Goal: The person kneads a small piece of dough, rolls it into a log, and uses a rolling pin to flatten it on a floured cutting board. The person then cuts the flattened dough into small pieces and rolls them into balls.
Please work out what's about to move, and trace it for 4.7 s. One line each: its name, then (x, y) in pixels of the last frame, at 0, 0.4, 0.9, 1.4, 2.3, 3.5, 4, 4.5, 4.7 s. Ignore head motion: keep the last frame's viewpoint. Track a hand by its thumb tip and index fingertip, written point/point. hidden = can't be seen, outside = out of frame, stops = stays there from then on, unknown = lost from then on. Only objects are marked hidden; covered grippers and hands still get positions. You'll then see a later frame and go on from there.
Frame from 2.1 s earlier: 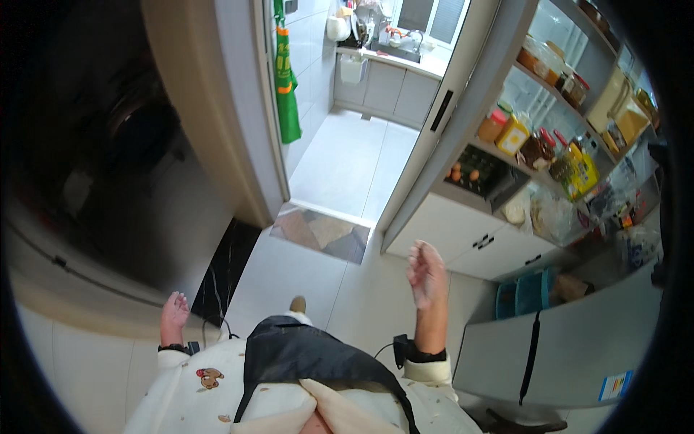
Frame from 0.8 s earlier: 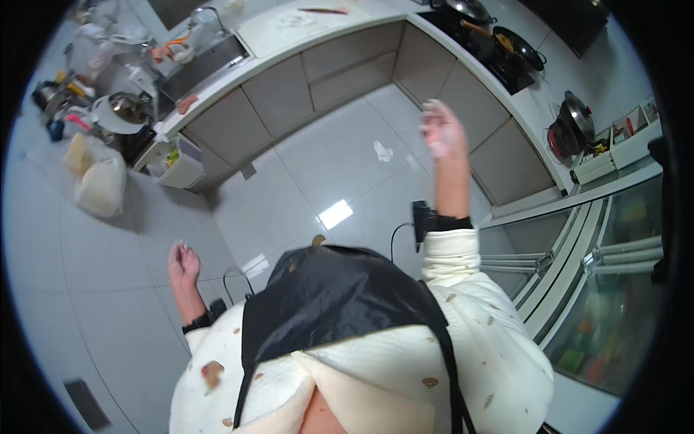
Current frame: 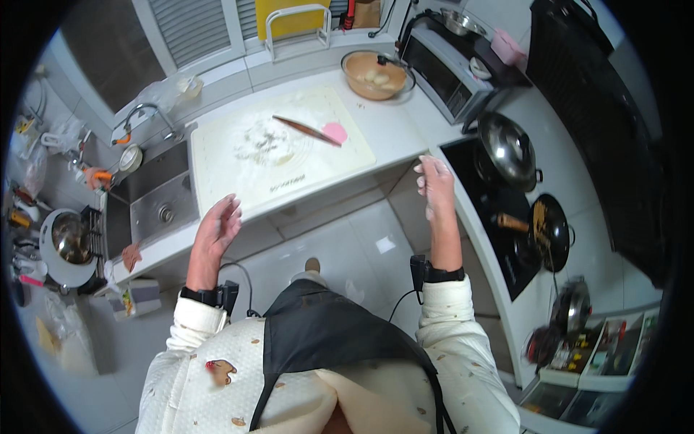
glass lid with black handle: (377, 73) (377, 73) (373, 82) (381, 54) (386, 61) (374, 80) (375, 70) stops
piece of pale dough: hidden hidden hidden (373, 89) (360, 75) (221, 134) (220, 189) (224, 193) (246, 187)
left hand: (227, 197)/(234, 196) (283, 116)/(288, 119) (356, 97)/(356, 96) (386, 102)/(387, 100) (362, 62)/(363, 64) (212, 90)/(210, 101) (205, 167)/(199, 163) (236, 180)/(219, 188) (260, 186)/(205, 180)
right hand: (424, 157)/(419, 158) (400, 80)/(409, 74) (384, 75)/(385, 74) (405, 53)/(410, 55) (408, 59)/(409, 59) (381, 74)/(386, 69) (375, 55)/(372, 49) (219, 163)/(216, 151) (224, 170)/(217, 166)

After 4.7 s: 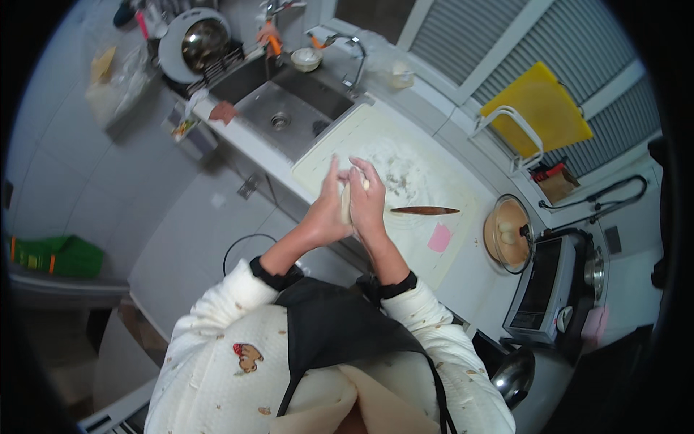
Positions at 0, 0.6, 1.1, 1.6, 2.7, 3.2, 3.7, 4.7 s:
piece of pale dough: (347, 199) (382, 186) (411, 182) (428, 178) (452, 190) (441, 192) (456, 202) (458, 203)
left hand: (356, 214)/(330, 157) (390, 160)/(386, 132) (417, 165)/(424, 153) (426, 157)/(439, 167) (454, 184)/(449, 165) (452, 170)/(444, 134) (457, 189)/(455, 178) (466, 205)/(458, 182)
right hand: (350, 171)/(350, 161) (406, 181)/(401, 153) (415, 171)/(439, 148) (440, 176)/(447, 164) (482, 173)/(453, 159) (463, 209)/(448, 176) (479, 195)/(463, 169) (481, 195)/(471, 172)

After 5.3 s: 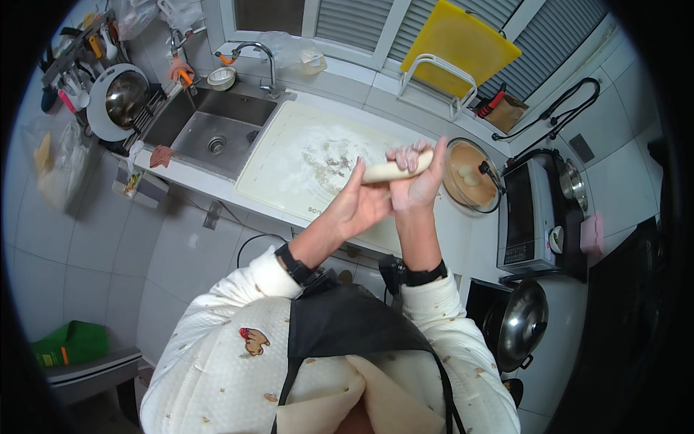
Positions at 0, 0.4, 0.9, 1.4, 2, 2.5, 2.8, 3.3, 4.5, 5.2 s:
piece of pale dough: (396, 169) (364, 184) (386, 175) (388, 192) (328, 224) (312, 197) (312, 196) (309, 208) (318, 197) (327, 183)
tapered wooden rolling pin: (376, 180) (376, 180) (376, 180) (376, 180) (376, 180) (376, 186) (393, 171) (399, 160) stops
left hand: (359, 156)/(389, 171) (342, 133)/(363, 126) (378, 147)/(377, 136) (380, 170)/(387, 168) (319, 205)/(335, 215) (293, 201)/(291, 185) (307, 202)/(308, 181) (306, 229)/(303, 205) (313, 200)/(316, 177) (326, 170)/(326, 150)
right hand: (445, 139)/(422, 153) (352, 193)/(379, 153) (403, 163)/(391, 142) (384, 163)/(401, 138) (331, 223)/(328, 216) (374, 196)/(370, 183) (400, 179)/(395, 169) (282, 220)/(297, 193) (322, 202)/(333, 182) (338, 169)/(353, 155)

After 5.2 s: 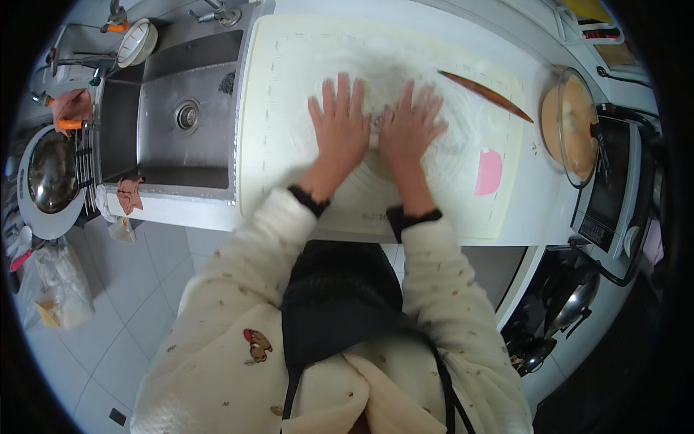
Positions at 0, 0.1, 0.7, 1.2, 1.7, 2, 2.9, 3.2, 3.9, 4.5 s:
piece of pale dough: (374, 141) (371, 148) (376, 180) (360, 183) (370, 173) (372, 184) (380, 188) (396, 158) (402, 181) (399, 177)
left hand: (368, 118)/(360, 86) (364, 134)/(364, 103) (361, 184)/(360, 151) (354, 195)/(358, 160) (365, 208)/(359, 163) (366, 218)/(359, 172) (362, 215)/(351, 169) (363, 158)/(350, 119) (397, 193)/(389, 152) (387, 177)/(377, 140)
right hand: (387, 109)/(408, 84) (377, 133)/(384, 103) (376, 203)/(394, 171) (348, 188)/(368, 151) (356, 182)/(381, 145) (365, 202)/(388, 166) (385, 218)/(401, 183) (441, 148)/(468, 125) (403, 199)/(426, 165) (406, 187)/(431, 153)

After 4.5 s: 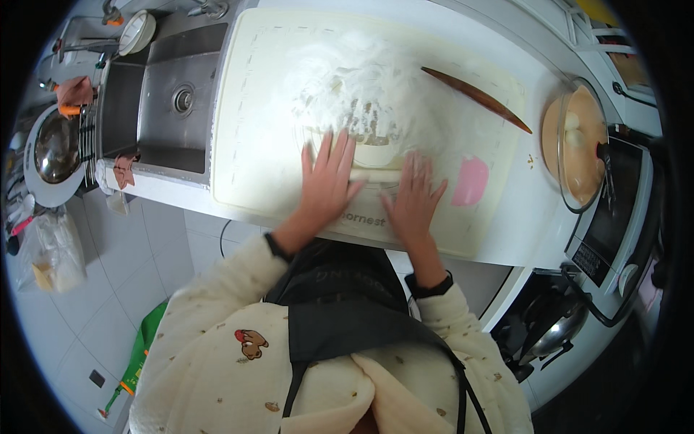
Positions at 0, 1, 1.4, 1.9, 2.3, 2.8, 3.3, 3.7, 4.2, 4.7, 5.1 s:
piece of pale dough: (374, 176) (365, 181) (370, 180) (379, 162) (375, 183) (379, 108) (383, 160) (376, 154) (376, 174) (371, 190) (374, 177)
left hand: (361, 175)/(352, 136) (360, 175)/(361, 139) (360, 184)/(356, 145) (367, 152)/(349, 110) (359, 185)/(345, 140) (341, 73)/(336, 48) (378, 163)/(383, 128) (370, 132)/(370, 102) (358, 166)/(361, 135) (349, 195)/(344, 155) (347, 178)/(340, 137)
right hand: (382, 187)/(412, 154) (361, 176)/(383, 142) (375, 180)/(401, 144) (392, 157)/(424, 124) (387, 187)/(416, 151) (423, 102)/(436, 79) (374, 161)/(391, 128) (381, 148)/(395, 116) (389, 183)/(408, 149) (388, 203)/(411, 169) (393, 186)/(420, 153)

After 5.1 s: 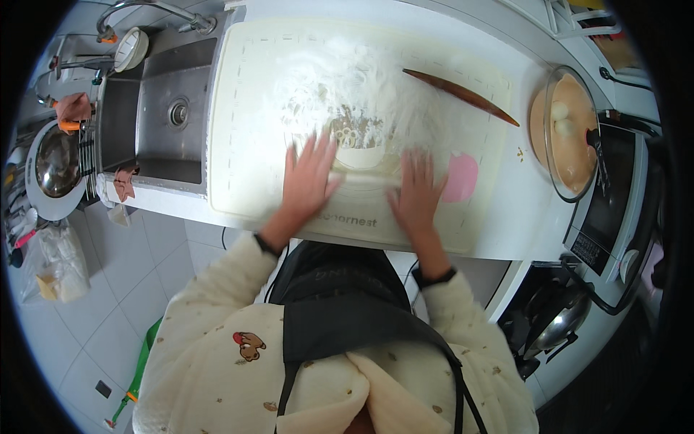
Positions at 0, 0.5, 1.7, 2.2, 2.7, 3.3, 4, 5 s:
piece of pale dough: (365, 180) (364, 157) (370, 153) (370, 154) (362, 162) (322, 160) (324, 159) (318, 160)
pink plastic dough scraper: (460, 178) (460, 178) (460, 178) (460, 178) (460, 178) (441, 178) (385, 163) (382, 150)
left hand: (339, 182)/(330, 142) (343, 147)/(334, 112) (360, 164)/(344, 128) (350, 140)/(332, 107) (340, 168)/(339, 135) (322, 170)/(328, 151) (370, 157)/(373, 145) (368, 152)/(373, 144)
right hand: (385, 188)/(410, 154) (371, 155)/(394, 118) (372, 165)/(398, 133) (385, 157)/(411, 122) (419, 149)/(447, 126) (438, 174)/(460, 167) (381, 180)/(390, 168) (377, 169)/(384, 151)

